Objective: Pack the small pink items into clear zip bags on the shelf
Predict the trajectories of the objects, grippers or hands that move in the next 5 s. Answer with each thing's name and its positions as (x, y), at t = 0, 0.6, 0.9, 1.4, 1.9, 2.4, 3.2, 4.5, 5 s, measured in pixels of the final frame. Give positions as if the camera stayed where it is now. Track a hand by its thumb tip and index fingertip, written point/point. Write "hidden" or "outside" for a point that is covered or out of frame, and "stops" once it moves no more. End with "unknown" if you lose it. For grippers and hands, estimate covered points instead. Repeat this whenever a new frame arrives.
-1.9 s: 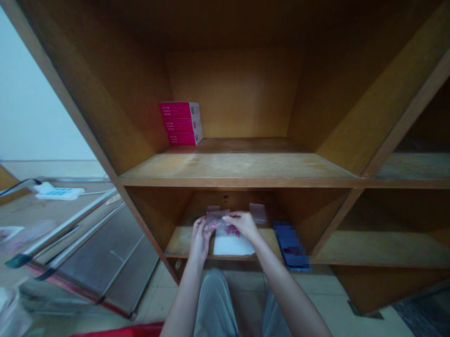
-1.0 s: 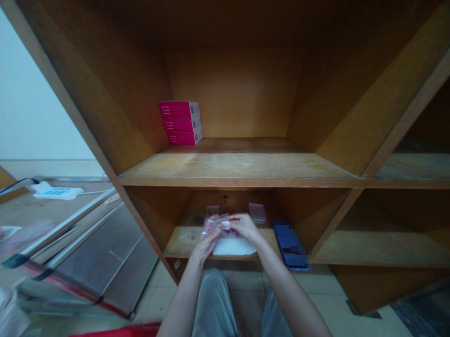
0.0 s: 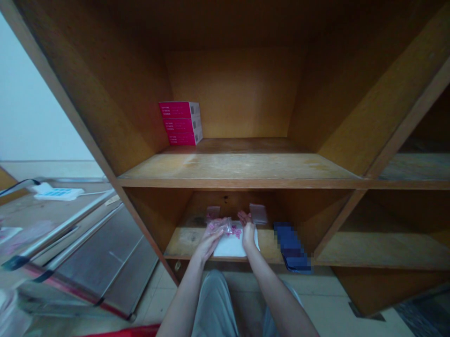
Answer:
clear zip bag: (219, 227) (229, 228) (229, 227) (230, 226) (230, 226) (233, 227) (224, 226) (227, 224) (229, 235)
left hand: (223, 232)/(221, 222) (232, 233)/(231, 222) (235, 234)/(233, 223) (236, 233)/(234, 222) (235, 233)/(234, 222) (239, 234)/(239, 224) (229, 229)/(225, 218) (222, 232)/(215, 217) (224, 226)/(224, 225)
right hand: (249, 216)/(240, 211) (246, 217)/(236, 214) (240, 217)/(232, 218) (246, 218)/(235, 216) (247, 220)/(236, 216) (246, 218)/(236, 216) (246, 221)/(238, 217) (240, 220)/(239, 222) (235, 223)/(234, 226)

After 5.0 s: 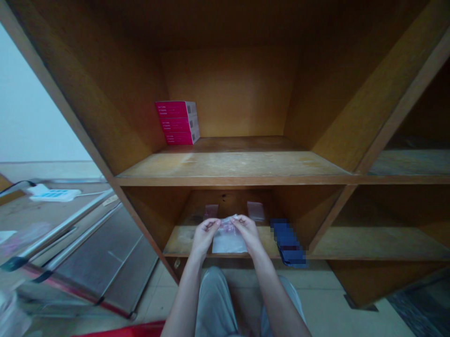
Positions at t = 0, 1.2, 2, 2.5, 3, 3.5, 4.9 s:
clear zip bag: (226, 232) (227, 234) (228, 236) (235, 231) (229, 227) (229, 227) (256, 209)
left hand: (221, 223)/(221, 222) (225, 223)/(225, 222) (225, 224)/(226, 224) (208, 222)/(209, 222) (223, 236)/(223, 231) (225, 234)/(227, 230) (206, 234)/(205, 232)
right hand: (233, 220)/(232, 223) (230, 222)/(230, 222) (232, 223)/(231, 225) (240, 218)/(238, 219) (242, 217)/(237, 213) (239, 225)/(239, 220) (255, 208)/(257, 203)

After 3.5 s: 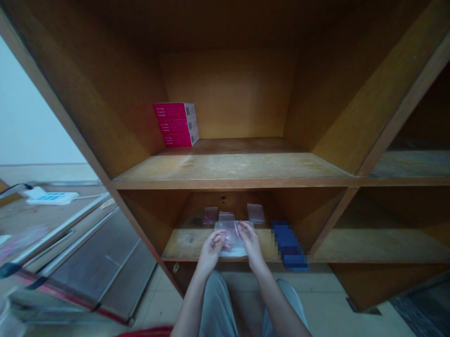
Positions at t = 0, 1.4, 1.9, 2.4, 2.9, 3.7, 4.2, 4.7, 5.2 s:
clear zip bag: (229, 231) (256, 212) stops
clear zip bag: (210, 215) (210, 215) (210, 215) (210, 215) (199, 207) (215, 228) (215, 229) stops
left hand: (225, 238)/(226, 233) (205, 238)/(204, 235) (205, 231)/(205, 225) (212, 224)/(213, 221) (190, 209)/(190, 207) (211, 231)/(199, 221) (212, 232)/(217, 232) unknown
right hand: (239, 228)/(239, 223) (256, 211)/(257, 206) (252, 216)/(251, 206) (252, 221)/(250, 210) (252, 221)/(249, 213) (225, 225)/(223, 227) (220, 226)/(218, 235) (219, 229)/(216, 226) (219, 229)/(217, 226)

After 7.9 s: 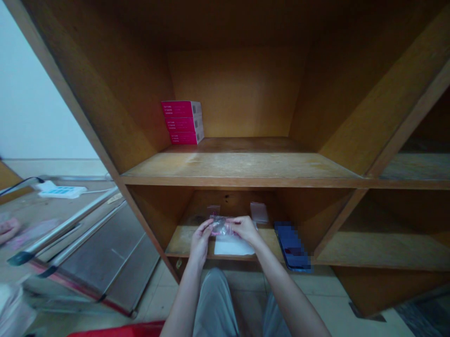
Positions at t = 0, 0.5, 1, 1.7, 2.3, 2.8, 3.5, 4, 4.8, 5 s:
clear zip bag: (220, 226) (219, 225) (221, 226) (220, 226) (225, 227) (231, 225) (231, 227) (219, 225) (229, 227) (232, 232)
left hand: (213, 226)/(212, 220) (220, 238)/(219, 223) (223, 235)/(222, 218) (225, 231)/(222, 221) (230, 232)/(228, 221) (240, 232)/(237, 223) (236, 232)/(231, 220) (226, 230)/(217, 218) (219, 232)/(213, 220) (220, 226)/(218, 219)
right hand: (225, 225)/(223, 223) (224, 226)/(222, 220) (226, 231)/(222, 223) (249, 215)/(242, 211) (247, 217)/(239, 214) (244, 216)/(236, 215) (247, 219)/(240, 216) (241, 218)/(237, 214) (242, 222)/(237, 221) (241, 222)/(236, 221)

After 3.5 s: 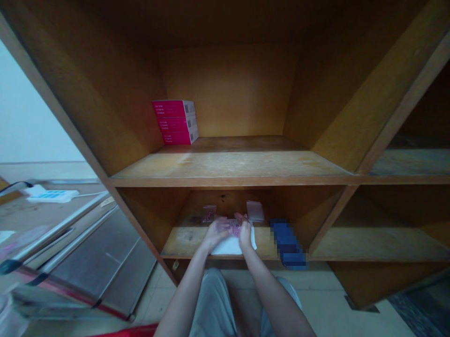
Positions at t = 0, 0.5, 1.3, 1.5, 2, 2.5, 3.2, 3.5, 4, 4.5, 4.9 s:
clear zip bag: (226, 227) (214, 225) (224, 227) (227, 231) (226, 234) (227, 234) (226, 235) (226, 235) (226, 236) (230, 232) (236, 231)
left hand: (232, 231)/(227, 220) (221, 230)/(213, 218) (214, 232)/(208, 220) (215, 227)/(213, 219) (223, 223)/(223, 222) (222, 221)/(223, 223) (228, 223)/(225, 223) (227, 223)/(224, 224) (226, 224)/(225, 225) (218, 222)/(217, 222) (229, 240)/(230, 236)
right hand: (243, 218)/(236, 215) (236, 217)/(232, 213) (237, 221)/(232, 221) (236, 221)/(232, 220) (235, 219)/(228, 221) (235, 219)/(228, 220) (231, 219)/(224, 220) (228, 222)/(224, 221) (230, 222)/(226, 223) (237, 217)/(231, 218) (243, 214)/(235, 215)

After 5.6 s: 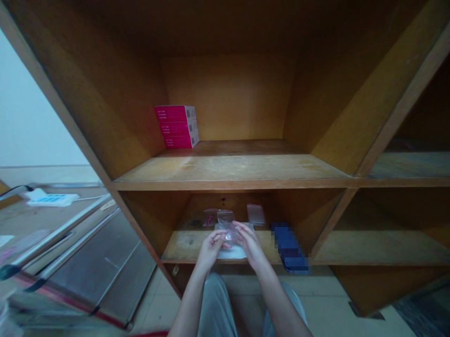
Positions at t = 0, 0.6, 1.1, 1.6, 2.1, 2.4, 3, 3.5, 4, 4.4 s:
clear zip bag: (228, 230) (245, 220) (255, 213) stops
clear zip bag: (210, 217) (210, 217) (210, 217) (210, 216) (203, 206) (204, 207) (216, 228) (215, 228) stops
left hand: (227, 237)/(228, 233) (211, 238)/(210, 234) (207, 232)/(206, 227) (212, 226)/(213, 221) (196, 210)/(196, 209) (194, 215)/(193, 212) (208, 232)/(209, 228) (215, 234)/(212, 226) (215, 232)/(219, 228) (218, 230)/(220, 232)

